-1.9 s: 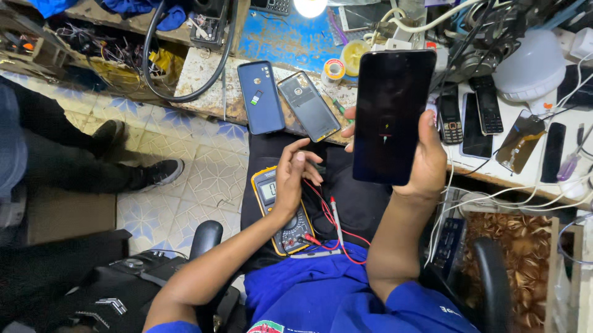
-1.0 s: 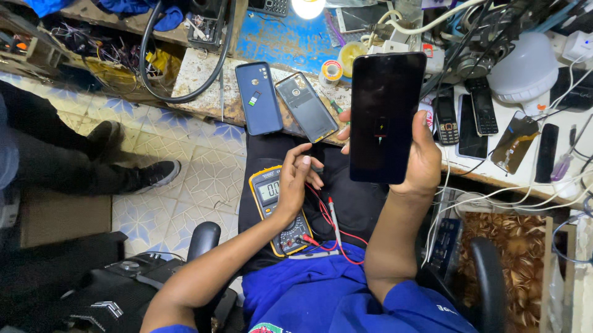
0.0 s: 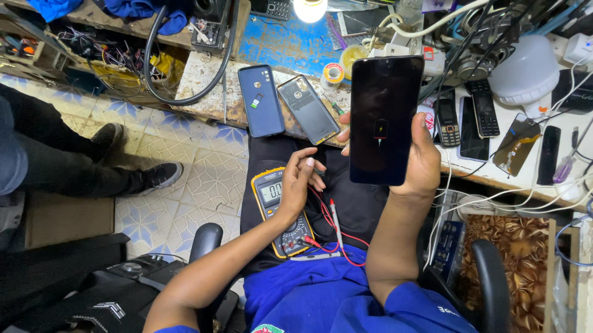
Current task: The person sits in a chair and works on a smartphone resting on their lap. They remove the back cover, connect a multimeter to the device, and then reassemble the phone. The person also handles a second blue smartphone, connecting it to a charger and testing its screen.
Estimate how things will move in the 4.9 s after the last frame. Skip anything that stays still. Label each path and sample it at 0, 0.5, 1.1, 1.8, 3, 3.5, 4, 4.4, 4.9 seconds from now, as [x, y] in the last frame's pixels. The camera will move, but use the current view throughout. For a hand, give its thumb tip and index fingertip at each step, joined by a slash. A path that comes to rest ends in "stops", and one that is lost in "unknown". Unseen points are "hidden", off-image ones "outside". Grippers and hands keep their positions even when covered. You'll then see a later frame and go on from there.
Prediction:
smartphone with black screen: [385, 120] [383, 120] [382, 120] [381, 120] [375, 119] [375, 118] [373, 118] [365, 119] [313, 145]
left hand: [309, 159]/[315, 149] [310, 159]/[316, 150] [310, 160]/[316, 151] [311, 160]/[318, 152] [315, 161]/[323, 158] [315, 161]/[323, 158] [315, 161]/[323, 158] [313, 160]/[322, 158] [261, 164]/[302, 155]
right hand: [417, 115]/[366, 99] [415, 113]/[364, 100] [413, 113]/[363, 100] [413, 115]/[361, 103] [407, 112]/[356, 100] [407, 112]/[356, 101] [404, 111]/[354, 101] [395, 112]/[347, 103] [334, 144]/[311, 143]

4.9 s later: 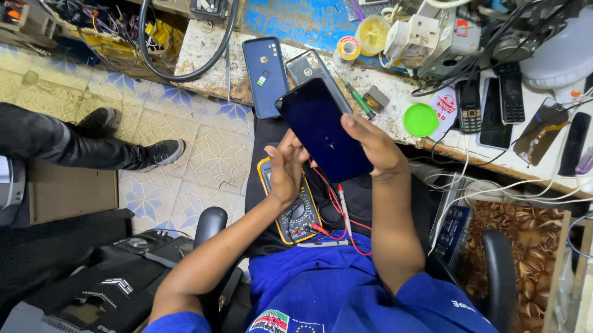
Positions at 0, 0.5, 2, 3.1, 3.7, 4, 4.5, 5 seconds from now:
smartphone with black screen: [324, 130] [311, 151] [289, 140] stops
blue phone back cover with dark inside: [310, 74] [310, 74] [310, 74] [310, 74] [303, 83] [299, 82] [294, 81] [285, 79]
left hand: [268, 148]/[312, 140] [268, 142]/[318, 134] [247, 128]/[293, 105] [246, 122]/[291, 102] stops
right hand: [348, 129]/[322, 127] [325, 128]/[300, 125] [325, 180]/[325, 181] [329, 72]/[336, 73] [332, 70]/[337, 73] [340, 69]/[339, 67] [330, 69]/[333, 68] [330, 71]/[332, 70]

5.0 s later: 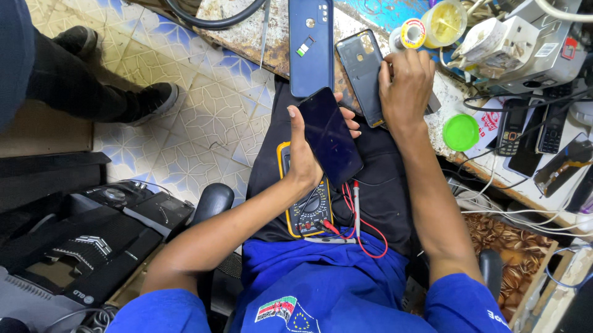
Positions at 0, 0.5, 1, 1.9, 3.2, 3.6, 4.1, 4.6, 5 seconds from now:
smartphone with black screen: [329, 136] [329, 138] [328, 133] [373, 64] [368, 68] [367, 67] [368, 70] [367, 74] [367, 95]
blue phone back cover with dark inside: [362, 78] [362, 78] [362, 78] [362, 78] [362, 78] [362, 78] [362, 89] [363, 101] [363, 109]
left hand: [290, 110]/[341, 99] [288, 110]/[340, 99] [292, 113]/[332, 99] [368, 143]/[373, 117] [362, 150]/[369, 110] [353, 136]/[366, 110] [352, 135]/[364, 105] [351, 130]/[357, 103] [353, 119]/[358, 103]
right hand: [384, 62]/[387, 62] [387, 62]/[392, 57] [337, 177]/[337, 139] [381, 94]/[384, 72] [378, 97]/[379, 71] [364, 100]/[379, 72] [358, 101]/[377, 73] [359, 105]/[381, 73] [360, 125]/[386, 89]

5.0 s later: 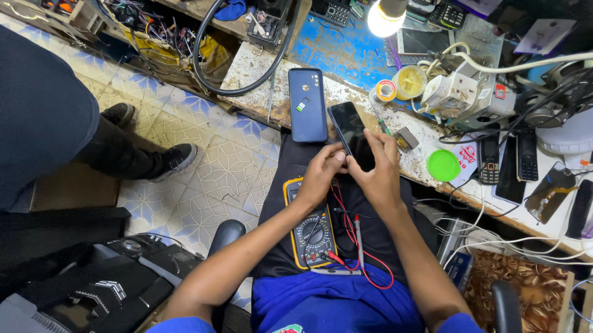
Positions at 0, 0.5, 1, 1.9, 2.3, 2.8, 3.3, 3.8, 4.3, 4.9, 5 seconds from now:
smartphone with black screen: [352, 135] [353, 156] [350, 162] [412, 145] [406, 137] [401, 136] [393, 137] [401, 139] [398, 139] [377, 158] [375, 160]
blue phone back cover with dark inside: [343, 140] [341, 158] [347, 167] [363, 158] [365, 158] [366, 157] [367, 158] [368, 160] [367, 160] [361, 161] [362, 162]
left hand: [342, 154]/[346, 143] [344, 161]/[357, 147] [348, 165]/[358, 149] [349, 166]/[365, 148] [354, 171]/[364, 147] [364, 182]/[362, 144] [366, 187]/[362, 144] [364, 183]/[363, 144] [365, 184]/[365, 146] [360, 177]/[356, 140] [361, 177]/[356, 140]
right hand: [350, 160]/[366, 129] [347, 182]/[361, 151] [357, 180]/[363, 159] [417, 164]/[415, 149] [412, 155]/[410, 139] [406, 152]/[406, 140] [399, 153]/[399, 144] [409, 156]/[406, 144] [406, 155]/[403, 144] [383, 176]/[382, 160] [381, 178]/[380, 162]

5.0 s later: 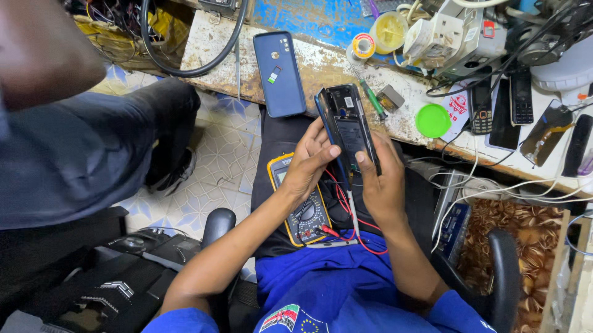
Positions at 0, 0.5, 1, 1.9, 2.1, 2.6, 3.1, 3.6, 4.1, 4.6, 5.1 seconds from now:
smartphone with black screen: [353, 130] [350, 133] [343, 133] [331, 136] [328, 137] [342, 153] [349, 176] [360, 193] [356, 193] [359, 193] [375, 188]
blue phone back cover with dark inside: [332, 139] [333, 138] [333, 138] [329, 138] [327, 138] [342, 153] [349, 176] [360, 193] [356, 193] [359, 193] [375, 188]
left hand: [341, 149]/[333, 109] [343, 149]/[334, 110] [343, 148]/[333, 114] [339, 145]/[330, 121] [341, 146]/[331, 121] [308, 127]/[315, 122] [328, 141]/[329, 145] [344, 156]/[342, 162] [327, 147]/[333, 165] [333, 150]/[347, 160] [354, 163]/[361, 169]
right hand: [360, 150]/[359, 131] [358, 151]/[356, 128] [349, 151]/[348, 126] [333, 161]/[338, 131] [338, 161]/[338, 134] [357, 167]/[352, 150] [358, 153]/[357, 165] [360, 141]/[369, 161] [359, 137]/[370, 161] [372, 132]/[374, 157] [393, 124]/[392, 152]

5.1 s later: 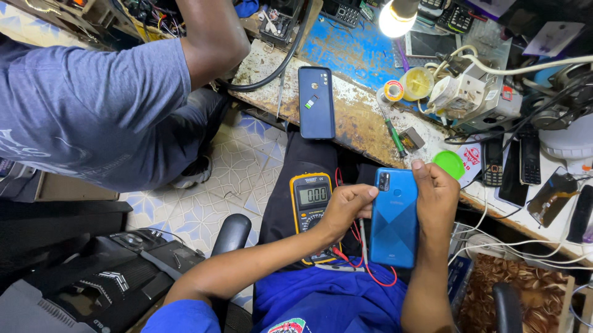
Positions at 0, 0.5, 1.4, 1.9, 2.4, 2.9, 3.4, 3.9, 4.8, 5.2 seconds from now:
smartphone with black screen: [394, 217] [404, 214] [425, 208] [430, 206] [405, 211] [392, 204] [363, 155] [384, 145] [346, 178] [354, 172]
blue phone back cover with dark inside: [394, 217] [404, 214] [425, 208] [430, 206] [405, 211] [392, 204] [363, 155] [384, 145] [353, 177] [364, 173]
left hand: [376, 191]/[382, 198] [390, 205]/[392, 210] [402, 241]/[385, 248] [401, 242]/[393, 253] [388, 212]/[372, 230] [374, 198]/[372, 212] [338, 157]/[341, 175] [375, 184]/[368, 204] [340, 164]/[343, 159] [349, 170]/[345, 157]
right hand: [419, 161]/[415, 186] [435, 158]/[431, 185] [465, 157]/[454, 176] [475, 157]/[465, 186] [445, 160]/[444, 191] [431, 162]/[419, 176] [386, 178]/[375, 189] [407, 168]/[393, 179] [371, 186]/[359, 189] [370, 186]/[377, 178]

